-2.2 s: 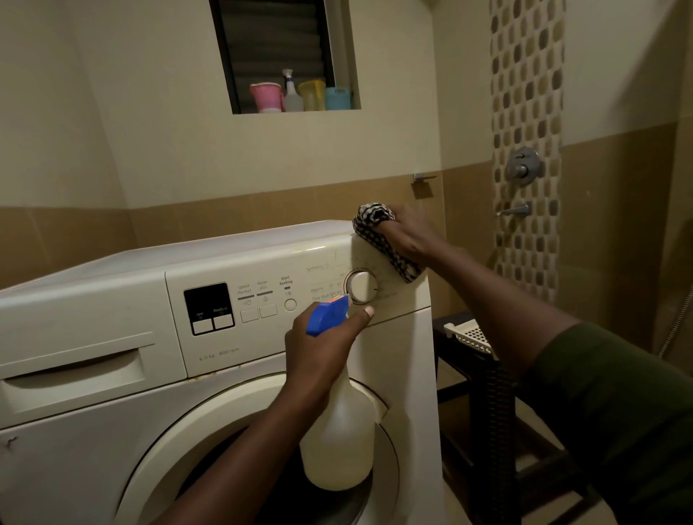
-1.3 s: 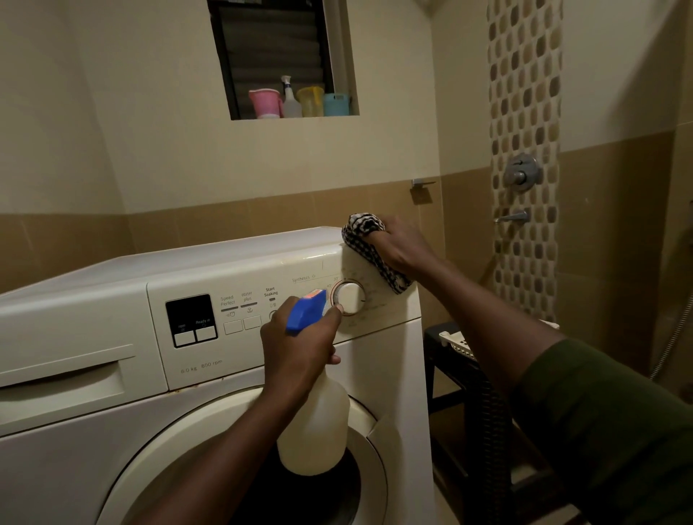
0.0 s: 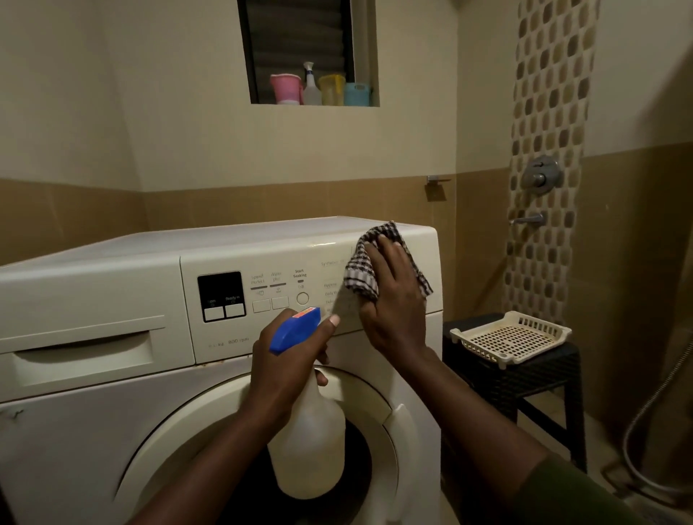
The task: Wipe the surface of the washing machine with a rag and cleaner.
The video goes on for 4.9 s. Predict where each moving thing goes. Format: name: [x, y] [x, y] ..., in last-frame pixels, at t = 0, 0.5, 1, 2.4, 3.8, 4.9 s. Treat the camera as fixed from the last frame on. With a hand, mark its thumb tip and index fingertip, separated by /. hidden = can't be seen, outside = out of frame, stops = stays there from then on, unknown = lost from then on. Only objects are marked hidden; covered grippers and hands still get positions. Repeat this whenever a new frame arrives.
translucent spray bottle with blue nozzle: [304, 411] [297, 416] [302, 413] [297, 443] [307, 445] [329, 425]
black and white checkered rag: [381, 260] [374, 279] [394, 293] [398, 325] [377, 266] [409, 353]
left hand: [332, 318]/[321, 328] [325, 322]/[310, 339] [330, 317]/[317, 328] [322, 335]/[312, 349] [332, 337]/[323, 354] [362, 330]/[347, 333]
right hand: [368, 300]/[371, 250] [359, 312]/[354, 284] [377, 327]/[404, 279] [394, 345]/[408, 300] [386, 274]/[383, 262] [441, 309]/[439, 310]

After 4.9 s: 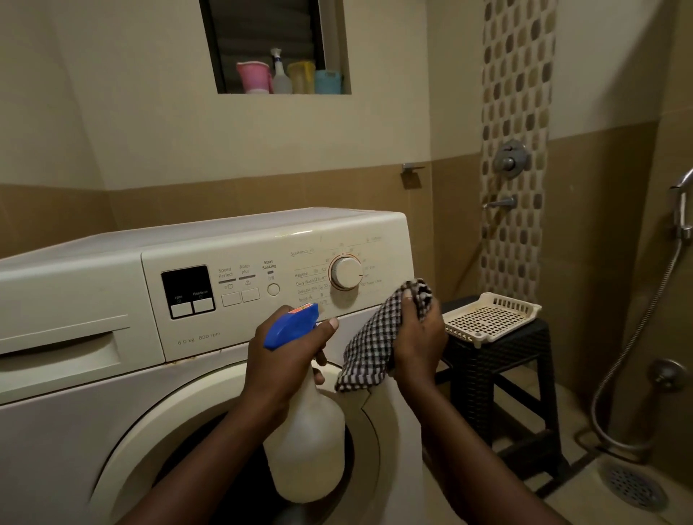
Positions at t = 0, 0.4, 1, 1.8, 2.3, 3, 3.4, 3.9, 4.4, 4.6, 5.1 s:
translucent spray bottle with blue nozzle: [303, 413] [359, 349] [356, 399] [345, 374] [319, 404] [302, 418] [288, 432] [278, 442] [281, 450] [275, 455] [258, 462]
black and white checkered rag: [382, 338] [434, 331] [437, 319] [406, 275] [399, 259] [381, 238] [393, 292] [396, 283] [364, 241] [381, 224] [359, 325]
left hand: [331, 318]/[318, 323] [390, 263]/[370, 277] [402, 312]/[383, 322] [375, 284]/[359, 286] [352, 315]/[336, 322] [337, 330]/[320, 343] [327, 340]/[309, 351] [316, 345]/[300, 357] [320, 355]/[304, 367] [314, 357]/[298, 373] [296, 359]/[282, 372]
right hand: [411, 293]/[409, 295] [458, 293]/[453, 300] [445, 297]/[464, 296] [403, 296]/[414, 258] [381, 275]/[394, 231] [366, 264]/[356, 218] [378, 324]/[373, 269] [392, 304]/[401, 258] [347, 269]/[326, 228] [385, 240]/[372, 216] [335, 338]/[346, 295]

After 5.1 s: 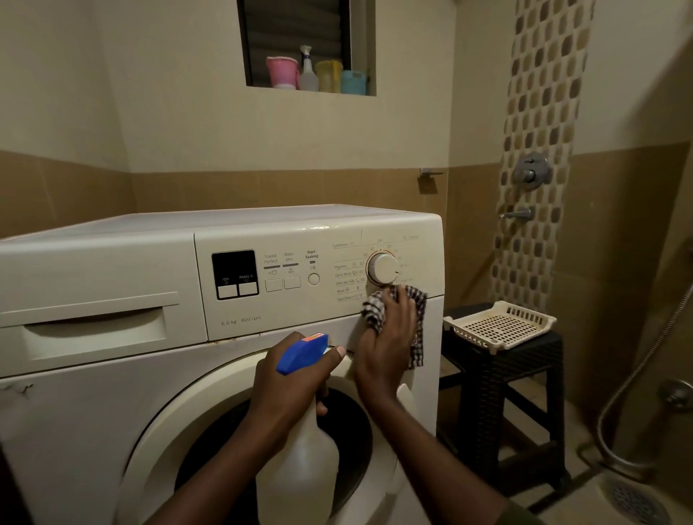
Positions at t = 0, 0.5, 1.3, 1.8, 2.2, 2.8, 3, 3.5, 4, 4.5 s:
translucent spray bottle with blue nozzle: [300, 442] [256, 442] [291, 415] [410, 314] [474, 144] [543, 160] [539, 176] [502, 236] [484, 263] [485, 290]
black and white checkered rag: [394, 319] [358, 246] [457, 246] [516, 273] [610, 163] [658, 196] [644, 205] [565, 240] [522, 270] [511, 287]
left hand: [339, 346]/[322, 358] [296, 338]/[282, 353] [326, 319]/[311, 333] [431, 241]/[421, 247] [480, 97]/[464, 111] [543, 130]/[525, 137] [534, 154]/[520, 157] [499, 216]/[486, 223] [489, 250]/[482, 254] [501, 276]/[476, 284]
right hand: [371, 329]/[382, 289] [334, 254]/[340, 216] [461, 228]/[449, 213] [530, 242]/[512, 235] [617, 122]/[602, 133] [653, 171]/[647, 183] [640, 187]/[633, 197] [563, 227]/[559, 230] [519, 263]/[514, 264] [529, 278]/[524, 279]

